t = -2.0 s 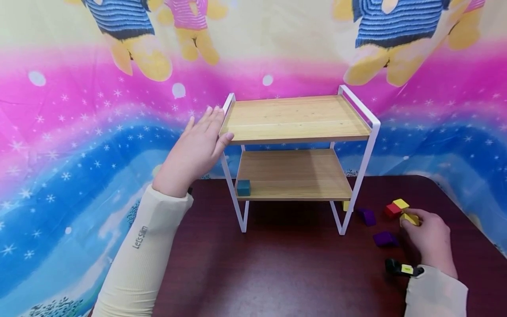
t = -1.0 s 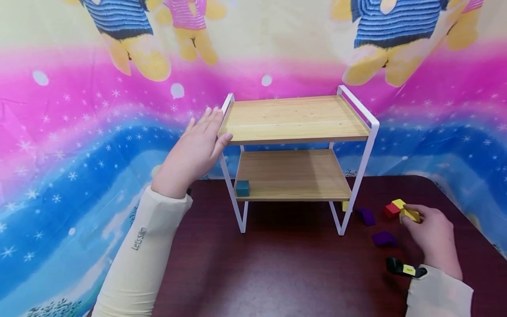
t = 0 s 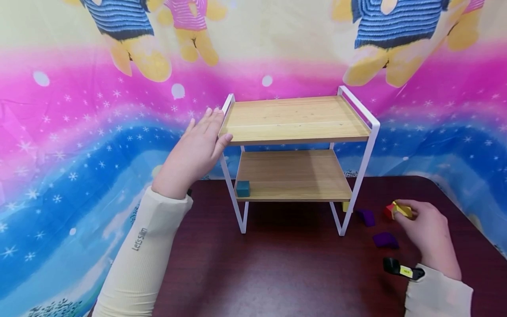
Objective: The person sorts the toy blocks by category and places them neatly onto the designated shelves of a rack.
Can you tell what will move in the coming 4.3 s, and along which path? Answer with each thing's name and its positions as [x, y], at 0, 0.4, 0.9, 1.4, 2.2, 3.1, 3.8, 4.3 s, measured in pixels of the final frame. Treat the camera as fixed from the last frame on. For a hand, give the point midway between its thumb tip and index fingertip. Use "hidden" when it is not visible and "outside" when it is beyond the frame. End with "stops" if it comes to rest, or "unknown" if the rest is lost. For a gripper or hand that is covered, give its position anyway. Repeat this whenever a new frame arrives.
yellow cube block: [402, 211] [399, 209] [394, 210] [393, 209] [383, 206] [370, 207] [361, 207] [351, 207]
right hand: [401, 210] [398, 207] [391, 207] [391, 205] [381, 201] [369, 204] [359, 203] [350, 204]

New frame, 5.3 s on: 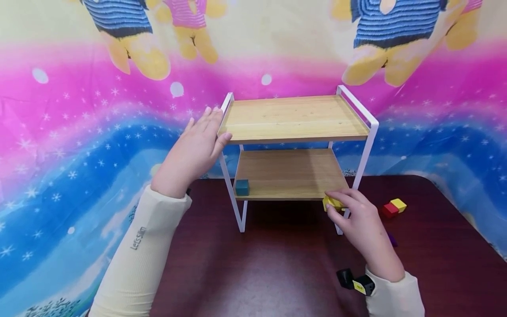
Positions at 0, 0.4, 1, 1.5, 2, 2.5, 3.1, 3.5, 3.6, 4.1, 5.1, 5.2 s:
yellow cube block: [332, 204] [326, 204] [317, 200] [308, 194] [301, 188] [294, 187] [286, 185] [280, 183] [278, 183] [272, 184] [265, 185] [264, 185]
right hand: [330, 201] [324, 202] [313, 197] [304, 192] [298, 187] [291, 185] [282, 184] [276, 183] [274, 183] [268, 183] [259, 187] [259, 187]

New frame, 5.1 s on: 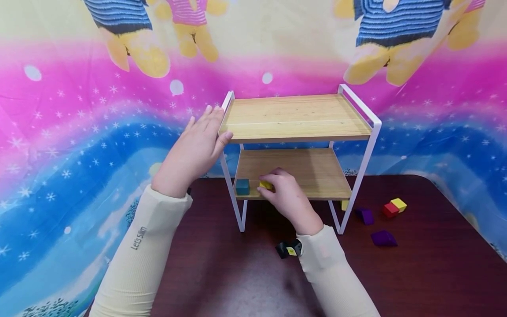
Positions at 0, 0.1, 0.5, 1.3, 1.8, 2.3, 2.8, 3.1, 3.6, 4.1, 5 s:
right hand: [260, 186] [259, 186] [259, 186] [258, 186] [257, 186] [258, 186] [262, 184] [265, 185] [275, 192] [286, 199] [309, 203]

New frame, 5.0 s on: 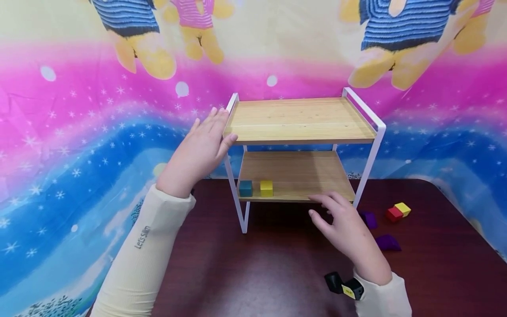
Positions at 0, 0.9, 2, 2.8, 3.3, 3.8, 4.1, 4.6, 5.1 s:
right hand: [313, 206] [340, 199] [377, 199] [385, 199] [391, 203] [399, 208] [398, 210] stops

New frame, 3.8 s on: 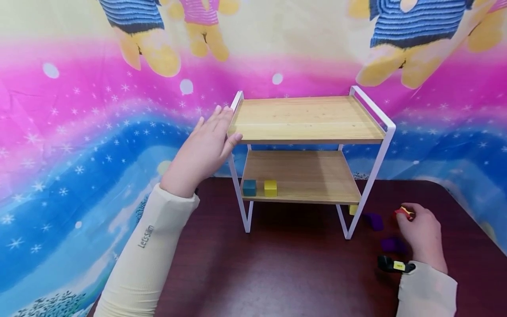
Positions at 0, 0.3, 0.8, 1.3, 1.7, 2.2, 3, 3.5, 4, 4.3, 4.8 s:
red cube block: [401, 214] [401, 214] [400, 216] [398, 216] [397, 216] [396, 216] [392, 218] stops
right hand: [407, 210] [406, 212] [406, 215] [403, 214] [401, 215] [400, 215] [393, 217] stops

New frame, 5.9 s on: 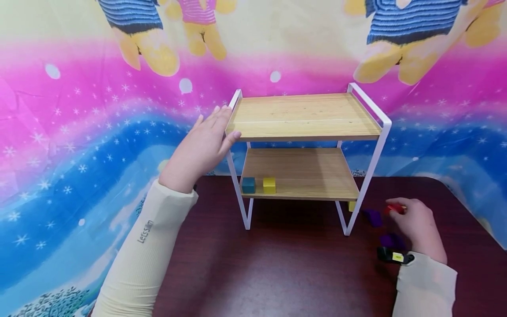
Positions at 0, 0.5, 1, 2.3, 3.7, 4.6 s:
red cube block: [394, 210] [393, 209] [391, 207] [391, 208] [379, 208] [369, 205]
right hand: [393, 208] [392, 207] [390, 206] [390, 208] [377, 208] [367, 205]

